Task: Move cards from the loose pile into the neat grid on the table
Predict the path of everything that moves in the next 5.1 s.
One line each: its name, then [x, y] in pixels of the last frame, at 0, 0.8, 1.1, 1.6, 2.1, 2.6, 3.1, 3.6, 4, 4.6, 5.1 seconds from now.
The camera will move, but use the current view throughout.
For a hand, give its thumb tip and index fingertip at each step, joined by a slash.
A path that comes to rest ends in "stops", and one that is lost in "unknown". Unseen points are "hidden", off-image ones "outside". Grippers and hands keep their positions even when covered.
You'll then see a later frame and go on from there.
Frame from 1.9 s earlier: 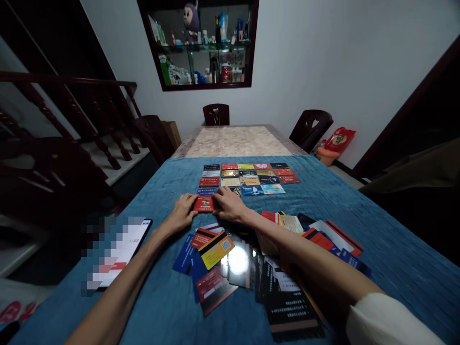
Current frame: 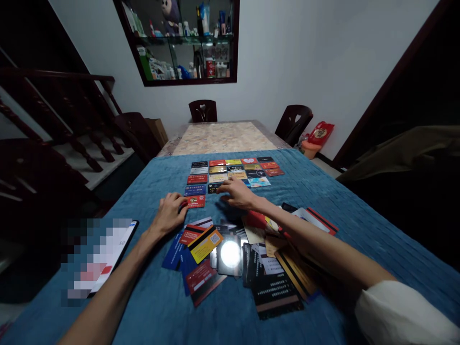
red card with round emblem: [255, 219] [255, 219] [261, 216] [257, 216] [258, 215] [258, 213] [254, 213] [253, 209] [251, 204] [245, 204] [247, 202]
left hand: [188, 205]/[189, 204] [250, 222]/[246, 219] [264, 226]/[254, 221] [262, 226]/[249, 218] [255, 223]/[247, 214] [252, 220]/[245, 215] [244, 222]/[240, 220] [237, 211]/[238, 217] [234, 203]/[228, 211] [231, 204]/[234, 208] [229, 205]/[239, 197]
right hand: [222, 199]/[216, 195] [263, 209]/[250, 206] [263, 211]/[250, 208] [259, 215]/[247, 207] [261, 216]/[246, 207] [255, 222]/[246, 207] [253, 220]/[248, 209] [251, 206]/[250, 209] [252, 201]/[253, 207] [251, 202]/[244, 199] [251, 203]/[243, 194]

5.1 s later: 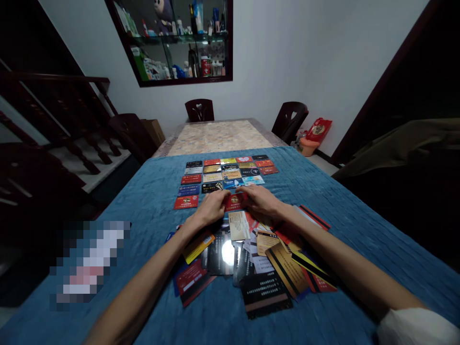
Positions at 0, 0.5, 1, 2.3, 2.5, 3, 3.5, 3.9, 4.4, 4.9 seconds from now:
red card with round emblem: [234, 202] [235, 202] [233, 201] [195, 199] [187, 201] stops
left hand: [222, 205]/[232, 197] [225, 208]/[229, 199] [226, 209]/[229, 199] [187, 207]/[193, 197] [179, 207]/[185, 198] [175, 210]/[181, 202] [176, 210]/[181, 204] [177, 209]/[181, 204] [176, 209]/[180, 207] [183, 213]/[186, 210]
right hand: [244, 202]/[236, 193] [243, 207]/[237, 194] [242, 208]/[235, 193] [206, 206]/[205, 194] [197, 208]/[198, 196] [193, 209]/[195, 201] [193, 210]/[196, 203] [192, 209]/[196, 202] [192, 208]/[196, 201] [197, 210]/[196, 202]

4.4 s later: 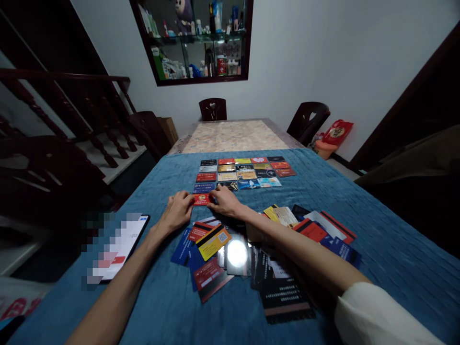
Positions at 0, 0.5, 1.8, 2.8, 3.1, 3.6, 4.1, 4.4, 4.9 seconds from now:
yellow card with black stripe: [213, 242] [213, 242] [216, 231] [219, 216] [220, 215] [220, 213] stops
left hand: [192, 204]/[196, 203] [200, 209]/[202, 207] [217, 238]/[214, 232] [207, 218]/[212, 221] [206, 217]/[210, 221] [207, 216]/[210, 220] [208, 217]/[214, 220] [211, 217]/[217, 219] [220, 214]/[223, 212]
right hand: [207, 205]/[211, 198] [213, 207]/[211, 199] [226, 238]/[222, 225] [234, 218]/[231, 220] [234, 217]/[230, 218] [234, 215]/[232, 217] [231, 207]/[227, 207] [230, 205]/[225, 204] [226, 207]/[223, 207]

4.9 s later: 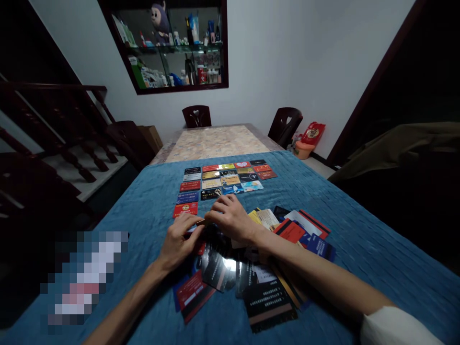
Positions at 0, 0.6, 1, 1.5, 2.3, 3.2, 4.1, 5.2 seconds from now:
yellow card with black stripe: [201, 222] [209, 220] [208, 218] [209, 218] [210, 215] [223, 184] [229, 163] [226, 166]
left hand: [202, 225]/[205, 223] [201, 223]/[207, 221] [198, 222]/[201, 217] [198, 226]/[201, 207] [201, 228]/[202, 206] [215, 193]/[219, 180] [223, 169]/[225, 165] [221, 170]/[221, 170]
right hand: [209, 218]/[206, 218] [215, 222]/[210, 217] [217, 216]/[215, 216] [219, 214]/[213, 211] [222, 222]/[216, 207] [233, 193]/[227, 180] [237, 167]/[233, 163] [236, 168]/[230, 167]

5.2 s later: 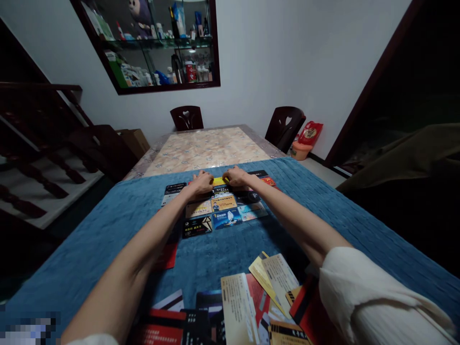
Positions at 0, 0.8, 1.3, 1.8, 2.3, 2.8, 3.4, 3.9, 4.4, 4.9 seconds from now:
red card with black stripe: [307, 309] [307, 309] [307, 309] [307, 309] [307, 309] [310, 301] [304, 289] [300, 271] [292, 265] [291, 263]
left hand: [212, 186]/[212, 186] [211, 189]/[220, 183] [230, 214]/[243, 206] [275, 271]/[283, 260] outside/[319, 314] [314, 329]/[300, 296] [300, 310]/[289, 306] [284, 284]/[283, 287] [272, 272]/[280, 275] [268, 268]/[277, 269]
right hand: [230, 184]/[224, 181] [232, 183]/[226, 178] [247, 198]/[240, 195] [275, 235]/[271, 234] [299, 269]/[294, 270] [315, 313]/[299, 286] [314, 288]/[297, 279] [309, 271]/[301, 273] [305, 266]/[298, 264] [306, 265]/[302, 265]

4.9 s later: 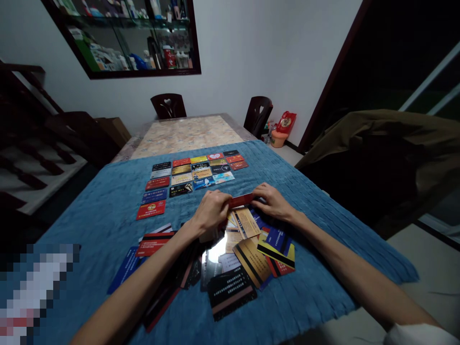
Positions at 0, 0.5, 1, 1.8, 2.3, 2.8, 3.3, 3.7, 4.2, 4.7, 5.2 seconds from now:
red card with black stripe: [241, 200] [239, 196] [236, 194] [234, 200] [228, 199] [228, 197] [227, 197] [223, 198] [214, 191] [195, 178] [184, 165]
left hand: [226, 204]/[233, 205] [225, 203]/[230, 207] [231, 199]/[236, 197] [219, 202]/[225, 202] [212, 201]/[222, 198] [212, 200]/[222, 193] [215, 202]/[220, 194] [209, 207]/[215, 191] [199, 200]/[206, 184] [185, 186]/[189, 173] [177, 171]/[178, 166]
right hand: [251, 201]/[249, 202] [251, 192]/[248, 193] [246, 192]/[240, 192] [242, 197]/[235, 192] [236, 202]/[232, 192] [236, 201]/[230, 190] [235, 202]/[229, 190] [229, 203]/[223, 189] [220, 196]/[213, 182] [203, 183]/[197, 171] [193, 166]/[191, 163]

